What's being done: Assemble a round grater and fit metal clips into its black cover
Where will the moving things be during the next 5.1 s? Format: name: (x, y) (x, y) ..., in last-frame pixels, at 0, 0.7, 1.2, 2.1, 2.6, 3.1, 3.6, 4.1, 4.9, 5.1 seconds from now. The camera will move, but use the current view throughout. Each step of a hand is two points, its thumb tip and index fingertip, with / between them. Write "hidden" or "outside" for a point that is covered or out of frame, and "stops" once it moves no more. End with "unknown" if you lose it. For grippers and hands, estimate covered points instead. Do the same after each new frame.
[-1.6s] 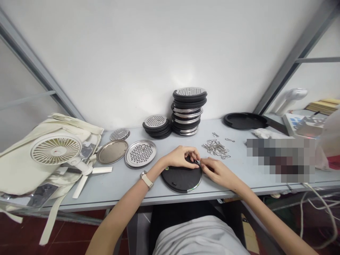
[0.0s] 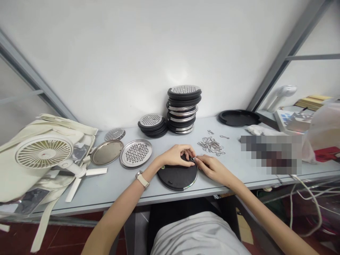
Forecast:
left hand: (193, 166)/(194, 158) (194, 166)/(195, 158) (193, 166)/(195, 158) (194, 166)/(196, 158) (195, 167)/(195, 158) (193, 166)/(196, 158) (194, 167)/(196, 158) (194, 160)/(194, 157) (194, 154)/(192, 155) (194, 156)/(193, 156)

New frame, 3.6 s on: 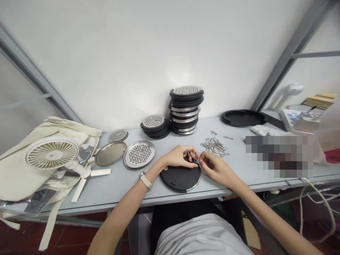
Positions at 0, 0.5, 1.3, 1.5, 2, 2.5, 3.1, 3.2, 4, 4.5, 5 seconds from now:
left hand: (198, 168)/(199, 159) (198, 161)/(197, 158) (198, 156)/(195, 156) (197, 157)/(196, 158) (199, 167)/(197, 160) stops

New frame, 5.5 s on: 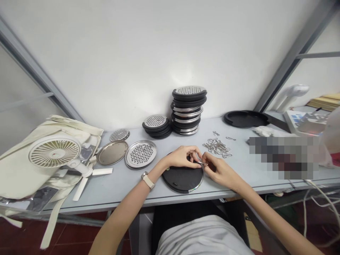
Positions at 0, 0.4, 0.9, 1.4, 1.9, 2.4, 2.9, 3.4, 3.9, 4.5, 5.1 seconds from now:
left hand: (201, 168)/(201, 159) (201, 165)/(201, 159) (201, 159)/(199, 157) (201, 158)/(199, 158) (200, 168)/(203, 158) stops
right hand: (204, 166)/(206, 167) (202, 166)/(203, 165) (201, 164)/(206, 169) (201, 163)/(204, 171) (201, 165)/(209, 174) (202, 165)/(210, 174) (202, 164)/(207, 173) (201, 163)/(204, 171) (200, 162)/(202, 170) (199, 161)/(205, 173) (203, 164)/(204, 172)

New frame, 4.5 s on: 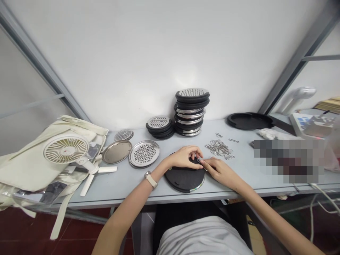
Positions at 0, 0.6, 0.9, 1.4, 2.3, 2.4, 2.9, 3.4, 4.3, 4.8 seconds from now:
left hand: (202, 169)/(202, 159) (203, 170)/(205, 158) (202, 169)/(204, 159) (201, 160)/(203, 158) (200, 159)/(203, 160) (201, 159)/(202, 160) (200, 164)/(203, 159) (200, 168)/(203, 161) stops

